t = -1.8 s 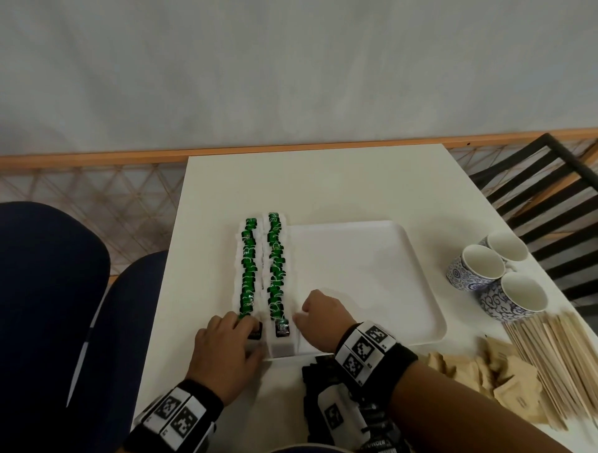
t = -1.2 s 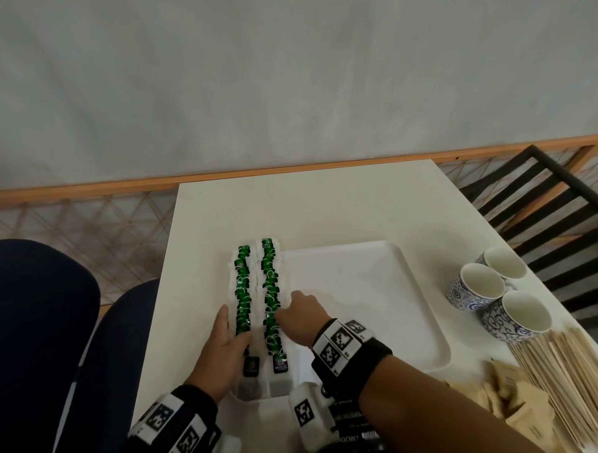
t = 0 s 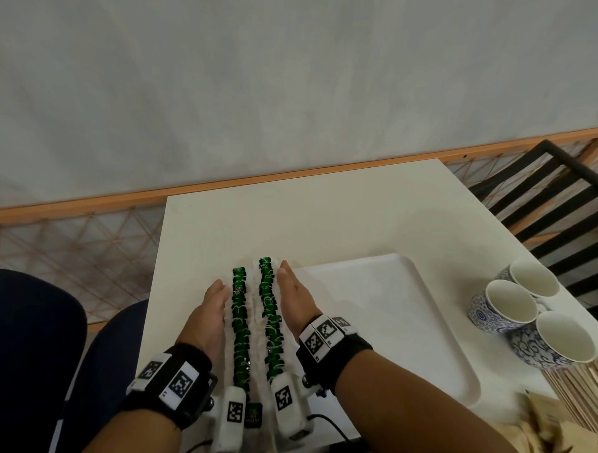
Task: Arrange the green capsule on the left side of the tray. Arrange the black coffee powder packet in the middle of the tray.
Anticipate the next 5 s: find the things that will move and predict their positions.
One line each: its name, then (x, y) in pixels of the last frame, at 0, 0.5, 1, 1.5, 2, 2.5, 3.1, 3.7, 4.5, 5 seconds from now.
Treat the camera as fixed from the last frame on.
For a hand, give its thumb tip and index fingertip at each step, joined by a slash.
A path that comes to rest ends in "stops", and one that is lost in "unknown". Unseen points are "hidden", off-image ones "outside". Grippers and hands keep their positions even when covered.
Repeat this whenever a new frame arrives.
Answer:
bunch of black coffee packets: hidden hidden outside outside outside outside outside outside (293, 345) (279, 352)
black coffee powder packet: hidden hidden hidden hidden hidden hidden hidden hidden (297, 316) (311, 276)
left hand: (229, 284)/(221, 278) (218, 329)/(220, 308) outside outside outside outside outside outside (295, 317)/(311, 310) (278, 317)/(291, 324)
right hand: (280, 268)/(284, 259) (315, 277)/(309, 275) outside outside outside outside outside outside (313, 322)/(297, 312) (324, 274)/(320, 277)

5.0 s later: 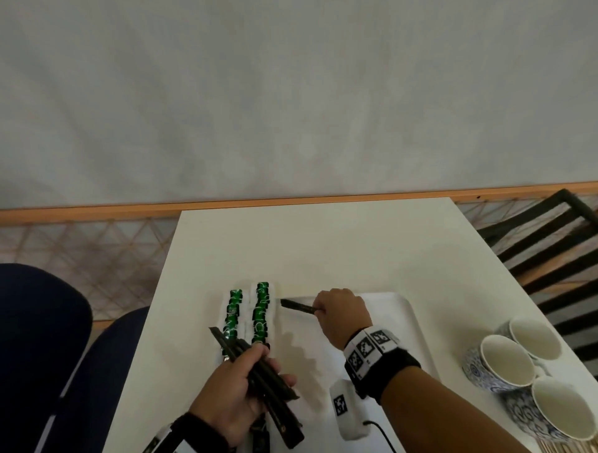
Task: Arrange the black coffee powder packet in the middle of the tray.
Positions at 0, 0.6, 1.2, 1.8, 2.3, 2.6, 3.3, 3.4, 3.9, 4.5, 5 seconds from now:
bunch of black coffee packets: (260, 383) (254, 382) (257, 379) (261, 371) (255, 377) (254, 377) (255, 380) (257, 380) (257, 381) (266, 384) (262, 386)
black coffee powder packet: hidden hidden hidden (279, 357) (299, 321) (300, 328) (299, 320) (299, 313) (298, 306) (304, 305) (304, 305)
black coffee powder packet: hidden hidden hidden hidden hidden hidden hidden hidden hidden (277, 344) (307, 335)
left hand: (264, 347)/(277, 356) (264, 355)/(275, 362) (273, 370)/(282, 363) (275, 354)/(277, 340) (272, 359)/(274, 355) (272, 359)/(275, 355) (270, 362)/(272, 355) (272, 364)/(276, 356) (269, 374)/(276, 358) (274, 366)/(276, 345) (270, 374)/(273, 357)
right hand: (318, 306)/(315, 308) (305, 301)/(304, 297) (301, 298)/(304, 291) (270, 325)/(282, 330) (306, 325)/(310, 323) (300, 328)/(311, 318) (304, 319)/(309, 310) (302, 312)/(307, 302) (302, 303)/(303, 293) (284, 356)/(285, 350) (305, 339)/(311, 324)

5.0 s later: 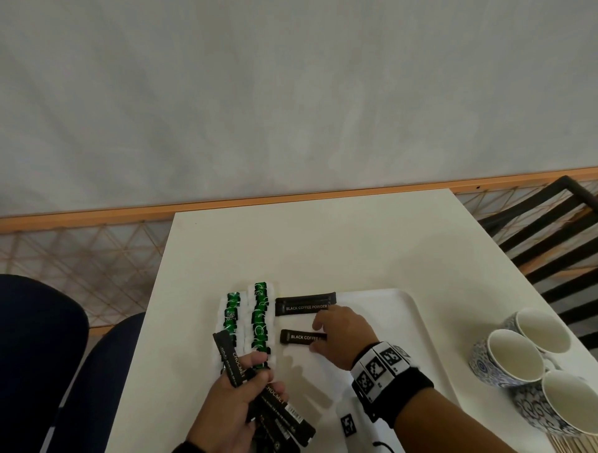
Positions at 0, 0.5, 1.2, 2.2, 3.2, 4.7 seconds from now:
bunch of black coffee packets: (263, 394) (262, 394) (254, 379) (248, 390) (246, 393) (235, 358)
black coffee powder packet: (308, 337) (301, 316) stops
black coffee powder packet: hidden hidden (275, 364) (307, 342) (302, 331) (304, 325)
left hand: (272, 380)/(274, 363) (269, 381)/(272, 365) (262, 370)/(259, 338) (256, 377)/(257, 348) (253, 376)/(253, 352) (261, 360)/(260, 330)
right hand: (306, 341)/(312, 325) (303, 313)/(306, 302) (275, 382)/(280, 366) (312, 347)/(313, 334) (304, 327)/(306, 319) (283, 381)/(288, 369)

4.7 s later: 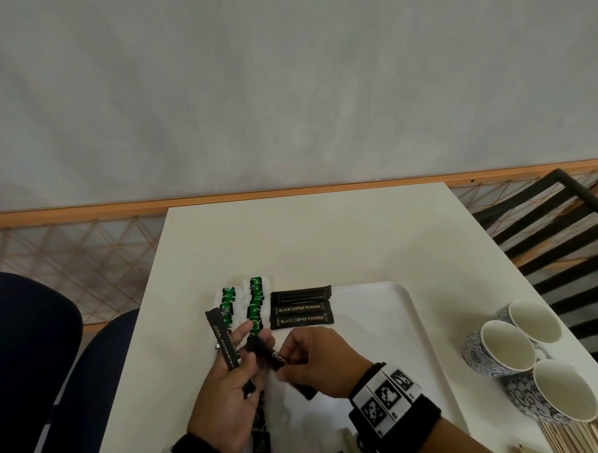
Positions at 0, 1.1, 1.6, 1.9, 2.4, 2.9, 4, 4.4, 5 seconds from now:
black coffee powder packet: (279, 364) (298, 327) stops
black coffee powder packet: hidden (216, 357) (256, 359) (274, 351) (285, 362) (290, 360) (301, 338) (299, 329) (302, 331)
left hand: (257, 354)/(255, 324) (240, 361)/(244, 335) (275, 362)/(288, 358) (273, 360)/(278, 367) (275, 363)/(275, 388) (267, 352)/(267, 376) (296, 394)/(300, 379) (312, 363)/(316, 324) (309, 361)/(310, 327)
right hand: (279, 374)/(284, 362) (297, 317)/(301, 310) (258, 332)/(261, 343) (270, 332)/(280, 340) (292, 363)/(295, 341) (310, 342)/(314, 351) (316, 326)/(308, 327) (324, 350)/(315, 338) (317, 300)/(314, 300)

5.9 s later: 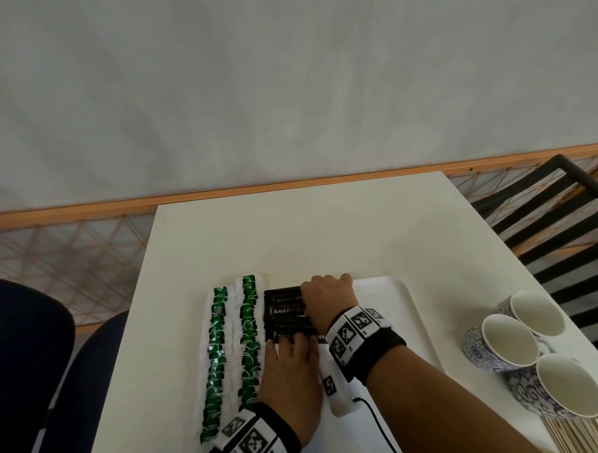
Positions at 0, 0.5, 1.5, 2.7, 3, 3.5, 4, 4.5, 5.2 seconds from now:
left hand: (316, 428)/(305, 372) (312, 413)/(302, 361) (315, 396)/(300, 345) (320, 416)/(306, 366) (322, 413)/(304, 365) (330, 398)/(305, 365) (312, 417)/(302, 370) (321, 372)/(307, 335) (314, 428)/(304, 390)
right hand: (310, 302)/(309, 295) (304, 297)/(303, 292) (295, 309)/(292, 309) (297, 316)/(298, 309) (299, 305)/(298, 304) (306, 324)/(305, 322) (300, 324)/(299, 319) (306, 290)/(293, 284) (352, 353)/(343, 334)

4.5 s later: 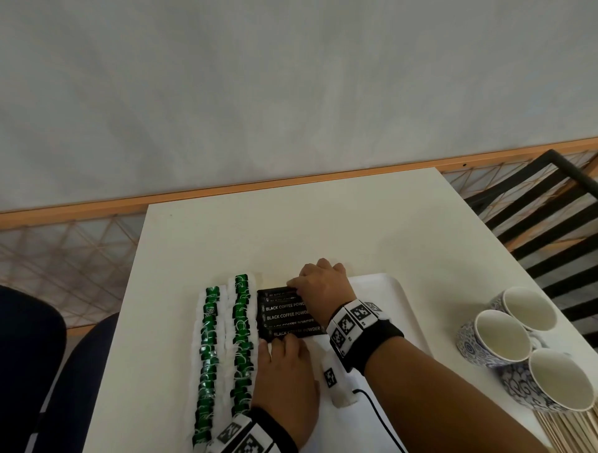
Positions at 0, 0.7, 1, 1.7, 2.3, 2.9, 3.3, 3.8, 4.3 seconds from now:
bunch of black coffee packets: hidden hidden outside outside outside outside outside outside (255, 445)
black coffee powder packet: hidden hidden hidden hidden hidden hidden hidden (311, 413) (305, 370)
left hand: (315, 371)/(301, 333) (307, 429)/(298, 389) outside outside outside outside (317, 449)/(339, 437) (310, 430)/(321, 418) (278, 416)/(286, 426)
right hand: (300, 288)/(286, 282) (345, 351)/(336, 333) outside outside outside outside outside/(318, 432) (324, 429)/(331, 440) (325, 375)/(319, 370)

